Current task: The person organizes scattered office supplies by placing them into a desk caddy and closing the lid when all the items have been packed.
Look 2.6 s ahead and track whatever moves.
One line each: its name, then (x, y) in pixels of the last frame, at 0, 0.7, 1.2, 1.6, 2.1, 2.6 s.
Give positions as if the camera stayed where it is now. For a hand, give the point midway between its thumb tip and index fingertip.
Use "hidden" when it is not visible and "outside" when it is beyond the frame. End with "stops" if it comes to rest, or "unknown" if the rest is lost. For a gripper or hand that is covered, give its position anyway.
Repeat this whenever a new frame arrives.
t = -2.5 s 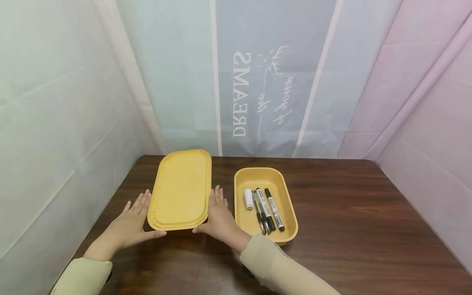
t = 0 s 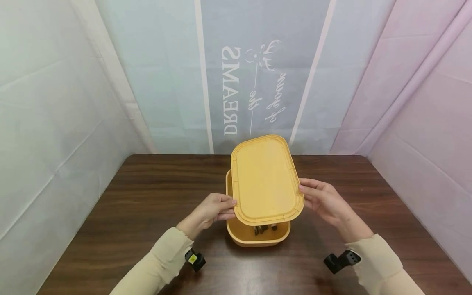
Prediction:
yellow plastic lid: (265, 179) (275, 175) (267, 183) (266, 183) (264, 185) (269, 170)
left hand: (241, 205) (238, 190) (273, 158) (273, 153) (266, 155) (257, 140)
right hand: (301, 186) (301, 174) (289, 179) (282, 183) (279, 183) (285, 185)

